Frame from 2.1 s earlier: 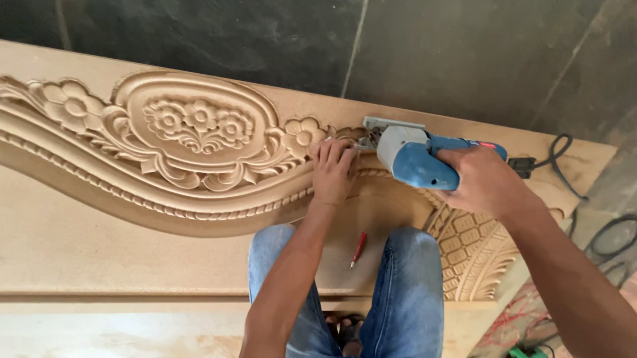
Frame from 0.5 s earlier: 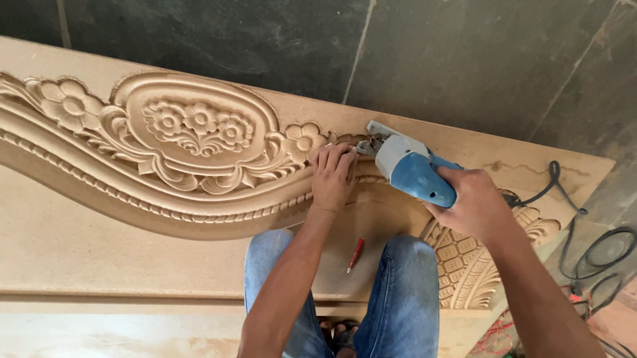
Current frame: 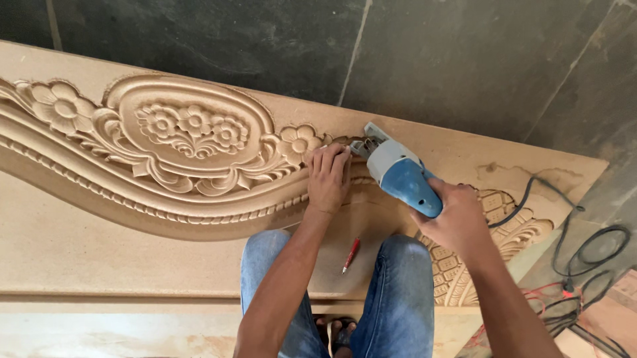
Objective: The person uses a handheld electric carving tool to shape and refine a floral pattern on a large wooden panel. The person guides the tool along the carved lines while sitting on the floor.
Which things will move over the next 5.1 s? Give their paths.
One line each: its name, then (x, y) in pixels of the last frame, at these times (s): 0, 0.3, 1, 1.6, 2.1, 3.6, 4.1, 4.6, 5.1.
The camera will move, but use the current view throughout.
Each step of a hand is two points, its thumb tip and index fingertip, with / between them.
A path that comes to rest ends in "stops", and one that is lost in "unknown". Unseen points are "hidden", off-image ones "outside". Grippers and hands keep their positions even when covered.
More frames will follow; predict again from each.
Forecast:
blue and gray corded jigsaw: (400, 174) (399, 175) (402, 167) (409, 165) (407, 166) (409, 164) (410, 163) stops
left hand: (349, 161)/(347, 149) (350, 163)/(350, 148) (347, 174)/(338, 147) (350, 174)/(341, 147) (349, 175)/(341, 148) (353, 173)/(345, 146) stops
right hand: (411, 206)/(420, 195) (406, 208)/(415, 202) (408, 201)/(414, 191) (417, 203)/(419, 194) (414, 201)/(421, 192) (409, 199)/(416, 183) (412, 198)/(419, 191) (419, 200)/(422, 191) (425, 199)/(429, 187)

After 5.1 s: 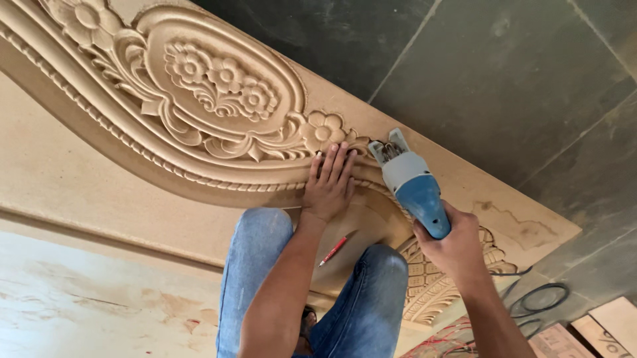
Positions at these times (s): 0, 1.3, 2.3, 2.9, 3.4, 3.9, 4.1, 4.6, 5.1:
blue and gray corded jigsaw: (414, 187) (423, 181) (429, 169) (429, 165) (425, 167) (424, 169) (422, 170) (421, 171) (417, 167)
right hand: (415, 223)/(421, 213) (434, 216)/(441, 204) (450, 203)/(457, 185) (450, 196)/(461, 184) (445, 202)/(450, 184) (439, 202)/(445, 183) (438, 204)/(444, 185) (435, 205)/(443, 193) (430, 203)/(440, 193)

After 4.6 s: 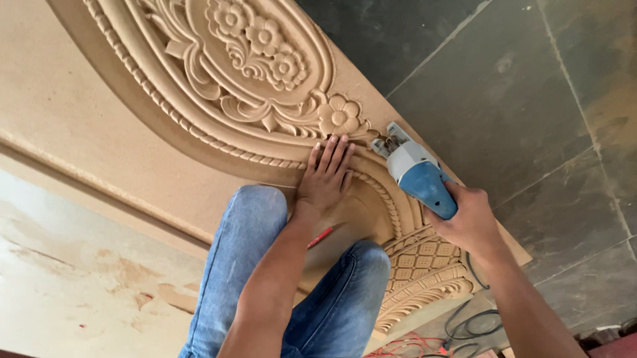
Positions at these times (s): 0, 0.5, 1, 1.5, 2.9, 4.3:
blue and gray corded jigsaw: (419, 175) (417, 171) (420, 168) (418, 168) (418, 161) (416, 158)
right hand: (428, 206)/(435, 198) (424, 204)/(433, 197) (432, 202)/(438, 188) (431, 198)/(440, 188) (436, 189)/(442, 173) (432, 180)/(442, 168)

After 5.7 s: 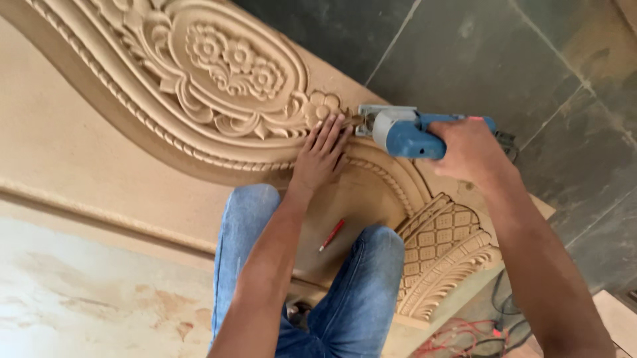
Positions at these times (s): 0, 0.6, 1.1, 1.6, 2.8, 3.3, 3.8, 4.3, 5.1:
blue and gray corded jigsaw: (412, 134) (407, 135) (408, 136) (403, 137) (399, 137) (398, 137) (393, 138) (391, 136) (396, 133)
right hand: (431, 153)/(430, 139) (420, 154)/(426, 140) (425, 154)/(431, 144) (418, 157)/(430, 150) (410, 163)/(420, 155) (410, 165)/(420, 156) (401, 167)/(411, 161) (399, 165)/(412, 159) (409, 163)/(419, 149)

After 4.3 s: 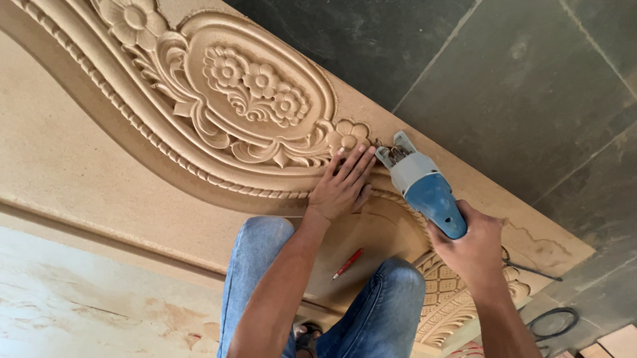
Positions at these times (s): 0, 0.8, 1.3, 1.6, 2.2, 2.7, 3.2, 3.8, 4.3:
blue and gray corded jigsaw: (423, 187) (428, 182) (429, 185) (430, 183) (428, 177) stops
left hand: (370, 185)/(372, 154) (369, 184)/(373, 158) (361, 186)/(358, 157) (358, 189)/(357, 161) (358, 187)/(362, 160) stops
right hand: (429, 221)/(445, 216) (441, 217)/(452, 203) (446, 216)/(459, 205) (450, 214)/(462, 201) (451, 205)/(463, 190) (451, 205)/(459, 188) (456, 203)/(465, 187) (453, 192)/(459, 180) (451, 194)/(454, 179)

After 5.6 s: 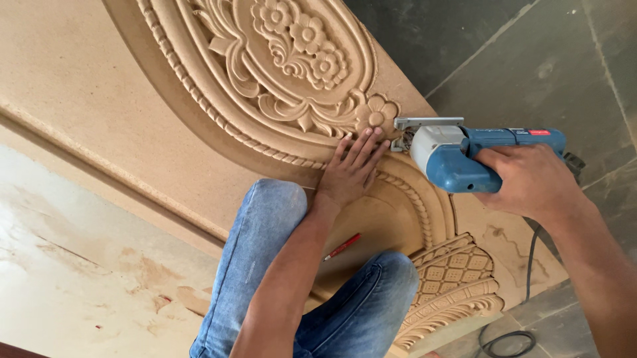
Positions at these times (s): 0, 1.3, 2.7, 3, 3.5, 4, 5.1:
blue and gray corded jigsaw: (456, 158) (454, 163) (447, 172) (443, 166) (441, 163) (438, 162) (435, 161)
left hand: (374, 167)/(385, 140) (372, 165)/(384, 139) (366, 141)/(373, 104) (367, 141)/(375, 110) (373, 145)/(375, 136) stops
right hand: (479, 183)/(482, 166) (477, 188)/(481, 170) (451, 193)/(465, 183) (457, 189)/(466, 178) (456, 184)/(465, 178) (453, 183)/(462, 175) (441, 186)/(456, 182)

